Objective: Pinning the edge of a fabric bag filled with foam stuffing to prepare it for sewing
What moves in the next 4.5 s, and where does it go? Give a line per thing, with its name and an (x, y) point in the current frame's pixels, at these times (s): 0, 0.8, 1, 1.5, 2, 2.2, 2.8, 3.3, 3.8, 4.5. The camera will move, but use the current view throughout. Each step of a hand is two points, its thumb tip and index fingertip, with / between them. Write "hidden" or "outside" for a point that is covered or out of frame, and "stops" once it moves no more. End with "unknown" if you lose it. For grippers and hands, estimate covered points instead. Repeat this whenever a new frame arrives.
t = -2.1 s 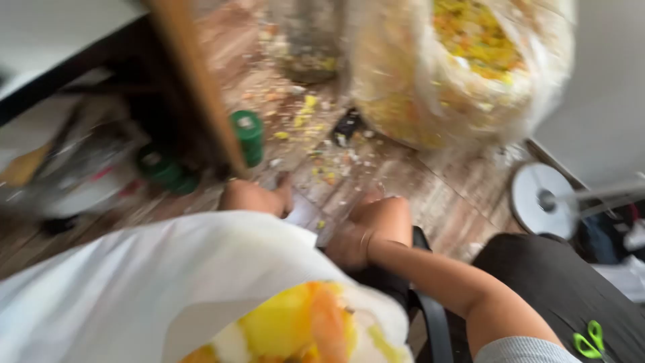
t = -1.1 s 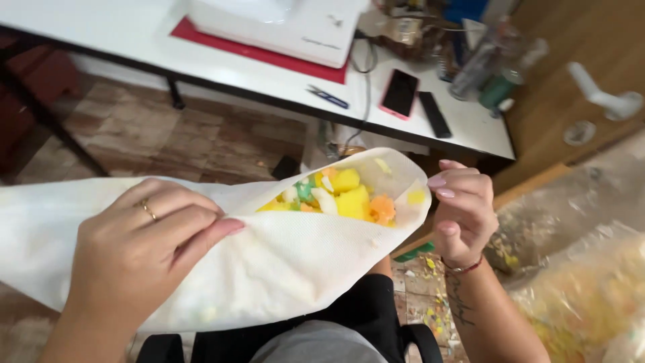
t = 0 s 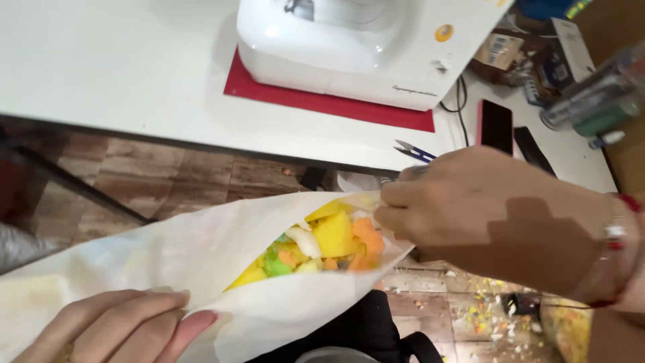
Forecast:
white fabric bag stuffed with foam: (212, 282) (123, 343) (110, 356) (134, 311) (140, 221) (164, 218) (180, 237) (190, 221) (212, 225) (215, 233)
left hand: (212, 305)/(175, 315) outside (172, 345)/(129, 355) (146, 308)/(108, 311) (161, 250)/(129, 252) (150, 258)/(125, 242) (191, 222)/(154, 225) (202, 182)/(177, 186) (219, 205)/(188, 198) (216, 221)/(187, 213)
right hand: (419, 228)/(416, 240) (341, 335)/(324, 325) (372, 335)/(354, 336) (362, 309)/(370, 278) (342, 295)/(347, 270) (358, 267)/(373, 259) (398, 237)/(406, 225) (407, 250)/(395, 222) (475, 241)/(478, 244) (401, 264)/(427, 225)

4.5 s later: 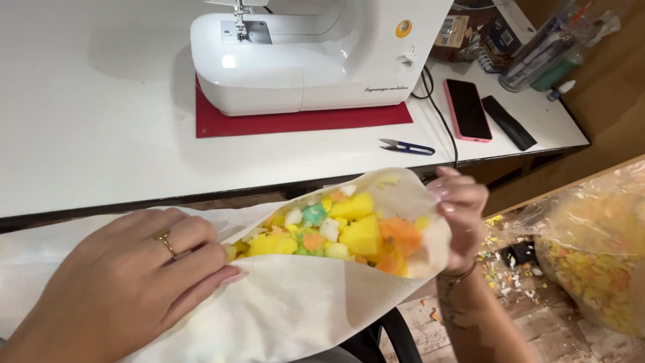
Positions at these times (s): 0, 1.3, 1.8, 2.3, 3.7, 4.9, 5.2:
white fabric bag stuffed with foam: (237, 282) (216, 258) (211, 248) (203, 262) (231, 250) (232, 242) (241, 237)
left hand: (236, 270)/(202, 271) (228, 225)/(196, 235) (245, 223)/(208, 220) (243, 257)/(221, 246) (275, 229)/(232, 233) (248, 211)/(257, 225) (269, 218)/(252, 222)
right hand: (426, 256)/(442, 211) (405, 236)/(413, 229) (405, 205)/(413, 204) (428, 215)/(433, 209) (414, 194)/(430, 191) (306, 184)/(311, 193) (314, 193)/(304, 192)

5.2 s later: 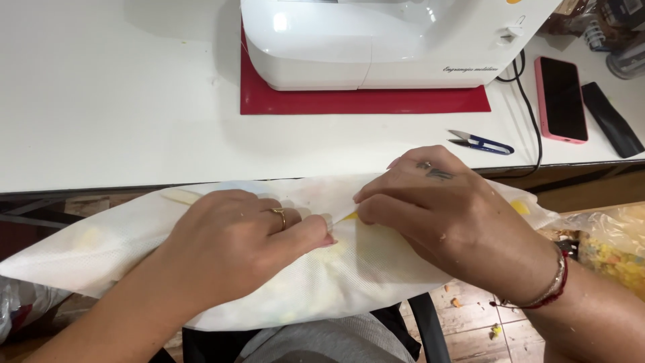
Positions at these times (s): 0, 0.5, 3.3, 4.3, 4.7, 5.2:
white fabric bag stuffed with foam: (287, 252) (290, 246) (315, 254) (308, 256) (308, 255) (311, 260)
left hand: (318, 227)/(299, 234) (323, 230)/(302, 237) (343, 214)/(343, 215) (349, 219)/(345, 221) (348, 219)/(337, 223) (348, 228)/(327, 236)
right hand: (376, 208)/(366, 210) (356, 242)/(362, 230) (537, 26)/(498, 85) (373, 230)/(383, 244) (362, 229)/(369, 240) (367, 223)/(370, 238)

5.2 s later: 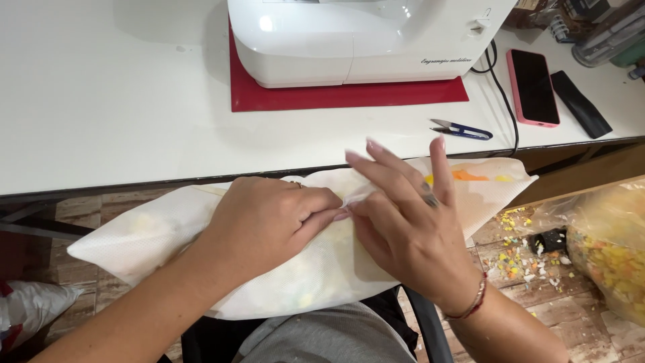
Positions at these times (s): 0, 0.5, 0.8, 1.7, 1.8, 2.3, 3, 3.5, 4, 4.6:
white fabric bag stuffed with foam: (307, 242) (301, 241) (296, 240) (303, 248) (300, 247) (303, 235) (328, 236) (319, 227) (309, 237) (306, 237)
sewing pin: (346, 207) (348, 202) (347, 200) (354, 215) (352, 203) (342, 186) (352, 195) (358, 185) hidden hidden
left hand: (340, 211)/(321, 220) (332, 212)/(330, 199) (324, 207)/(332, 213) (338, 216)/(351, 221) (319, 208)/(318, 212) (287, 208)/(283, 199) (298, 202)/(277, 206) (305, 197)/(295, 193) (305, 200)/(290, 207) (304, 200)/(285, 208)
right hand: (358, 202)/(361, 215) (362, 205)/(361, 205) (363, 206)/(363, 207) (358, 222)/(363, 199) (360, 212)/(354, 197) (359, 198)/(358, 184) outside/(556, 16) (407, 1)/outside (333, 209)/(332, 208) (312, 205)/(315, 205)

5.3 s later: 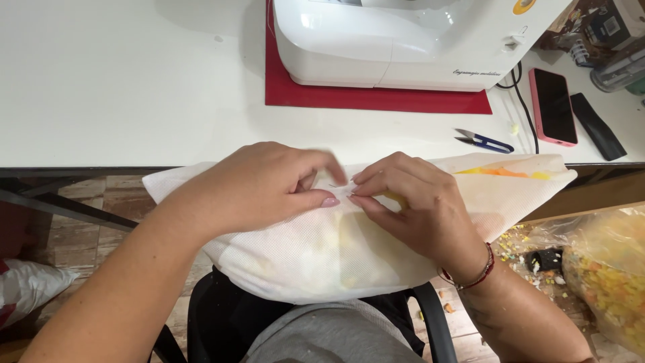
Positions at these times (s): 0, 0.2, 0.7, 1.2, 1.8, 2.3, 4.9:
white fabric bag stuffed with foam: (343, 234) (342, 234) (344, 234) (344, 231) (363, 228) (375, 231) (379, 245)
sewing pin: (345, 191) (347, 192) (350, 197) (346, 202) (379, 195) (371, 192) (377, 192)
left hand: (332, 199)/(334, 192) (332, 196)/(328, 204) (324, 194)/(342, 205) (333, 194)/(347, 199) (330, 211)/(315, 198) (326, 195)/(322, 204) (331, 189)/(319, 204)
right hand: (353, 196)/(361, 195) (356, 196)/(360, 192) (357, 202)/(360, 199) (350, 207)/(356, 192) (393, 203)/(396, 193) (380, 196)/(383, 189) unknown

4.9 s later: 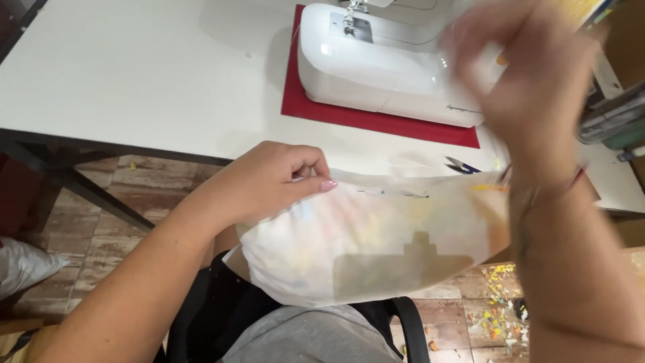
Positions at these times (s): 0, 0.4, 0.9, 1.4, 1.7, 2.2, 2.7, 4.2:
white fabric bag stuffed with foam: (368, 237) (368, 237) (364, 234) (364, 234) (365, 234) (360, 234) (357, 235) (381, 238)
left hand: (332, 183)/(319, 196) (337, 183)/(325, 193) (332, 178)/(321, 189) (333, 180)/(325, 193) (335, 197)/(330, 188) (326, 192)/(328, 193) (318, 192)/(328, 195) (317, 195)/(330, 196)

